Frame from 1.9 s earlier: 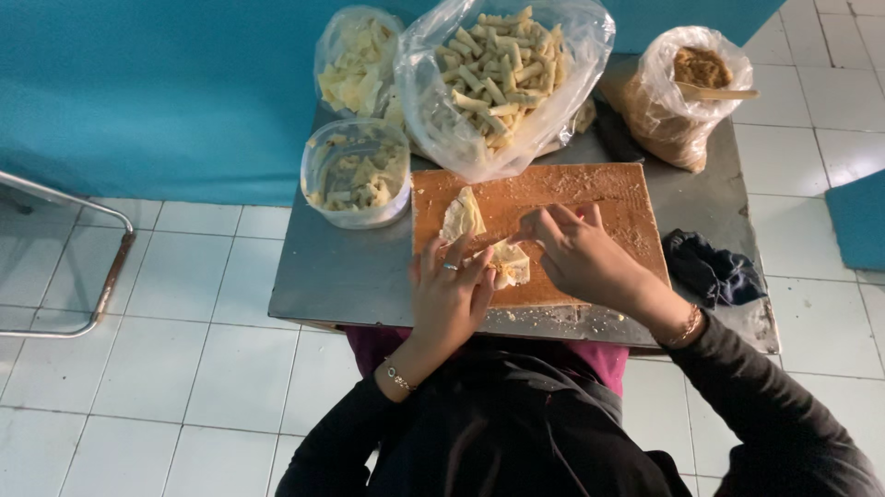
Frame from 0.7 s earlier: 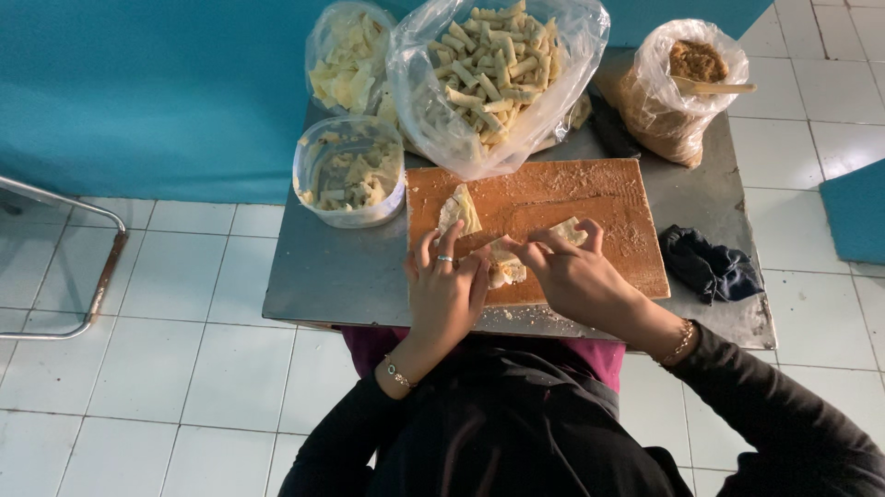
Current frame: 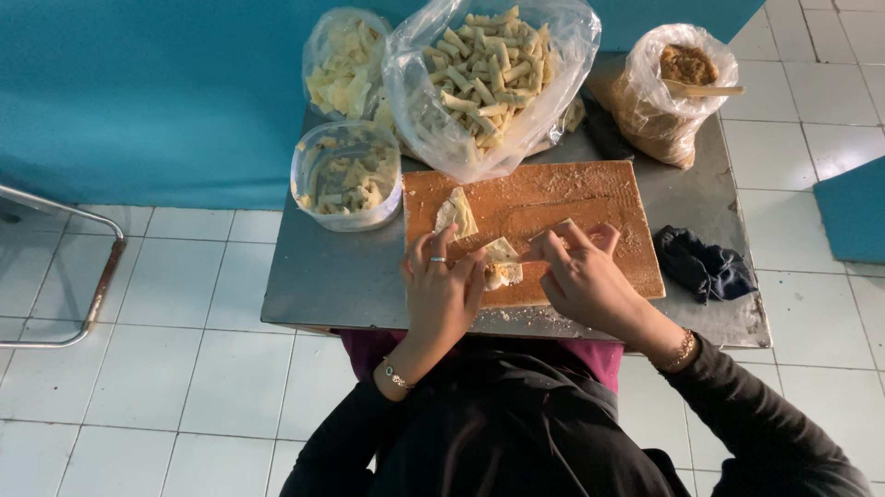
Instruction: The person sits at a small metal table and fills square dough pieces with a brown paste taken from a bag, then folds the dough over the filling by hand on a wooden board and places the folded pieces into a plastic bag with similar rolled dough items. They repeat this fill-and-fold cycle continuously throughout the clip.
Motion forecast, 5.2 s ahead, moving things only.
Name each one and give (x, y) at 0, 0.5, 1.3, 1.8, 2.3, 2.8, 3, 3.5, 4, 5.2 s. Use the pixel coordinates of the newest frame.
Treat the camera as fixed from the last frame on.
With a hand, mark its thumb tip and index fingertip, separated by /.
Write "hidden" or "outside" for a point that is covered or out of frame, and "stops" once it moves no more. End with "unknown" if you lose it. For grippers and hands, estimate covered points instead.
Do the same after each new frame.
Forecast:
left hand: (480, 270)/(479, 252) (465, 268)/(456, 260) (458, 267)/(470, 237) (463, 269)/(470, 236) (476, 270)/(483, 238) (485, 273)/(500, 244) (485, 280)/(501, 248) (482, 288)/(495, 269) (483, 287)/(495, 271) (483, 285)/(507, 264)
right hand: (547, 271)/(535, 253) (517, 291)/(518, 276) (515, 284)/(512, 271) (534, 288)/(515, 267) (525, 279)/(528, 266) (518, 284)/(524, 273) (510, 287)/(513, 273) (514, 292)/(505, 277) (520, 290)/(516, 272) (523, 280)/(522, 263)

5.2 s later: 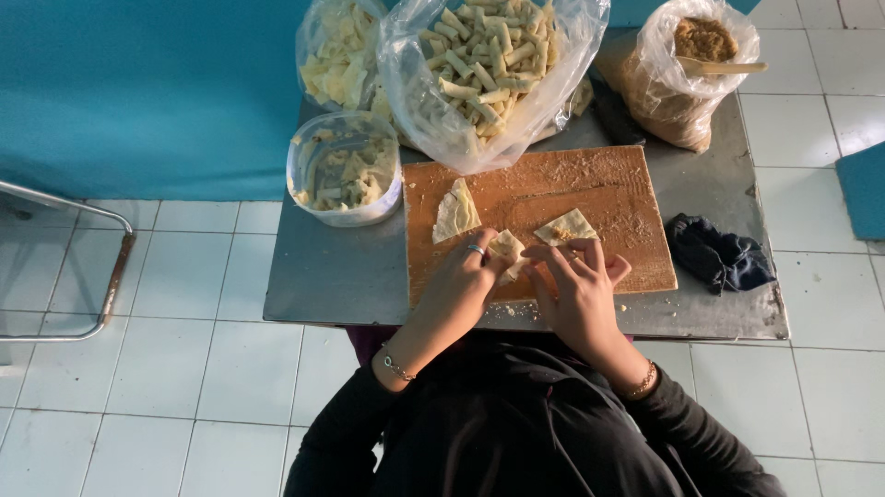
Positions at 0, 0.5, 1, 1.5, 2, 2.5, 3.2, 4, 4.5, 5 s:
left hand: (489, 276)/(513, 254) (503, 269)/(512, 247) (489, 292)/(501, 265) (491, 276)/(495, 264) (496, 277)/(496, 263) (498, 266)/(500, 258) (488, 268)/(488, 260) (482, 259)/(485, 250) (494, 259)/(489, 249) (491, 255)/(487, 246)
right hand: (530, 270)/(528, 253) (530, 273)/(523, 255) (515, 294)/(506, 251) (508, 293)/(501, 250) (503, 286)/(496, 248) (505, 270)/(490, 234) (511, 268)/(502, 252) (504, 264)/(502, 249) (504, 267)/(505, 252) (505, 260)/(500, 246)

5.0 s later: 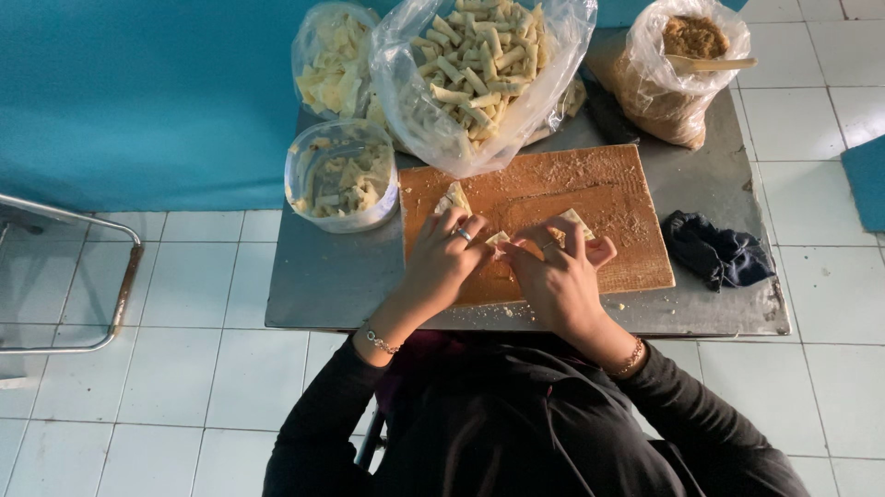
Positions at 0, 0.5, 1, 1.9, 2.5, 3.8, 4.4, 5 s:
pale dough wrapper with filling: (498, 242) (500, 242) (500, 238) (499, 231) (503, 222) (345, 234) (350, 229) (420, 245)
left hand: (491, 257)/(487, 249) (491, 258)/(492, 244) (493, 250)/(492, 241) (496, 237)/(492, 232) (481, 229)/(496, 217) (346, 240)/(326, 221) (351, 237)/(334, 226) (421, 253)/(411, 239)
right hand: (505, 261)/(500, 248) (507, 263)/(501, 248) (504, 258)/(505, 244) (511, 243)/(506, 238) (516, 232)/(508, 222) (399, 215)/(360, 179) (384, 213)/(364, 174) (474, 245)/(468, 198)

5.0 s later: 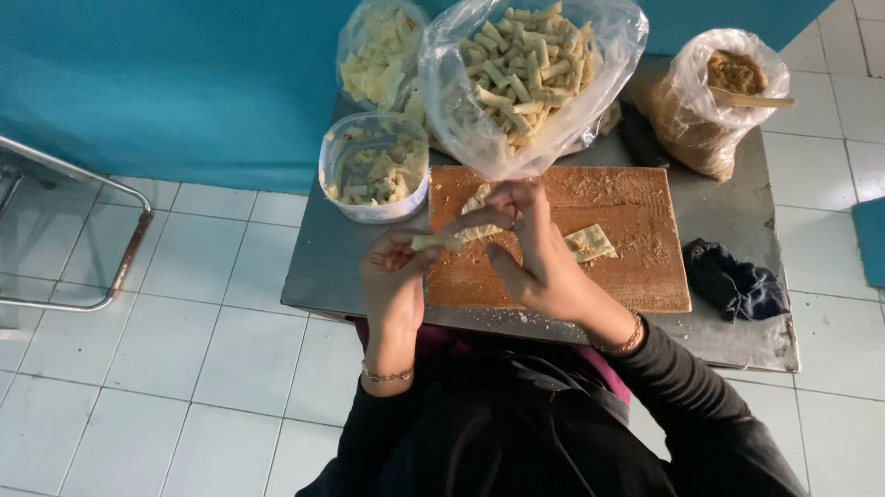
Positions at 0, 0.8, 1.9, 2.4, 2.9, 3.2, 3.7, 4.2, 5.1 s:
pale dough wrapper with filling: (436, 243) (459, 257) (468, 265) (474, 212) hidden hidden hidden hidden hidden
left hand: (436, 252)/(427, 236) (456, 264)/(449, 245) (467, 274)/(464, 248) (474, 228)/(468, 200) (547, 90)/(546, 22) (539, 233)/(528, 233) (548, 246)/(536, 247) (550, 247)/(541, 241) (548, 244)/(545, 243)
right hand: (492, 249)/(494, 201) (512, 274)/(527, 230) (522, 279)/(538, 241) (593, 271)/(635, 217) (604, 252)/(640, 213) (609, 261)/(616, 244) (606, 265)/(594, 230) (625, 263)/(596, 237) (621, 261)/(627, 235)

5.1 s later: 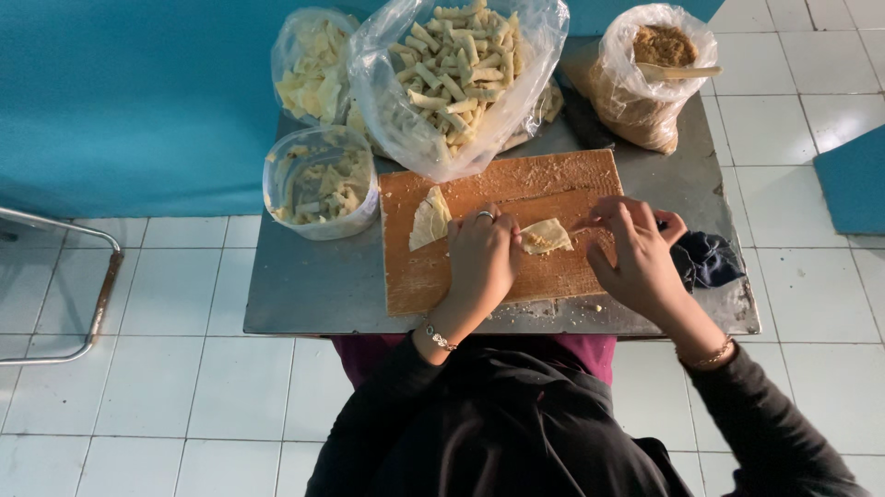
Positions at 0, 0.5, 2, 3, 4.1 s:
square dough wrapper with filling: (545, 236) (542, 237) (508, 240) stops
left hand: (516, 235)/(513, 235) (515, 232)/(510, 232) (514, 262)/(512, 244) (508, 256)/(506, 248) (496, 258)/(496, 247)
right hand: (589, 243)/(591, 216) (562, 252)/(578, 243) (533, 250)/(536, 216) (523, 253)/(519, 240) (515, 257)/(511, 247)

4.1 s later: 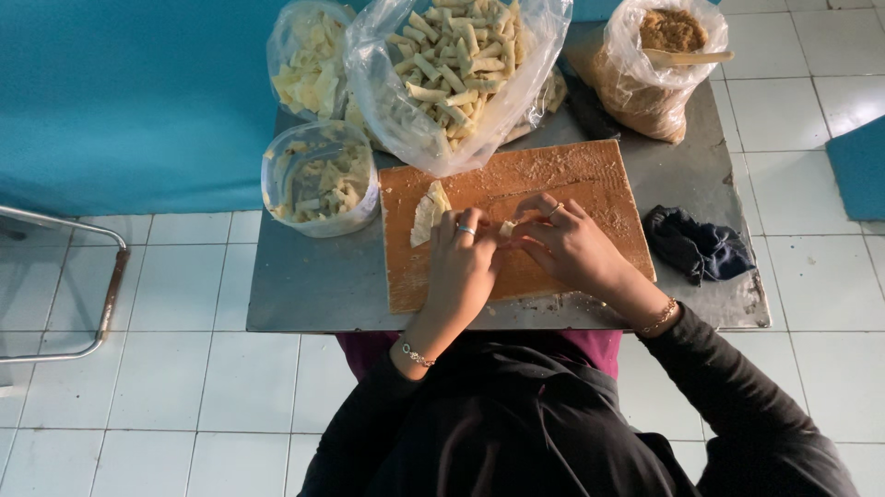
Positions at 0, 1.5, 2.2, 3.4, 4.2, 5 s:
triangular dough wrapper: (430, 214) (430, 214) (430, 214) (432, 233) (486, 255) (493, 255)
left hand: (499, 251)/(500, 240) (495, 237)/(493, 226) (472, 239)/(474, 219) (427, 226)/(424, 223) (477, 275)/(480, 259) (486, 278)/(494, 257)
right hand: (518, 250)/(515, 240) (518, 240)/(507, 230) (504, 224)/(505, 213) (454, 236)/(445, 213) (550, 227)/(524, 205) (529, 267)/(508, 251)

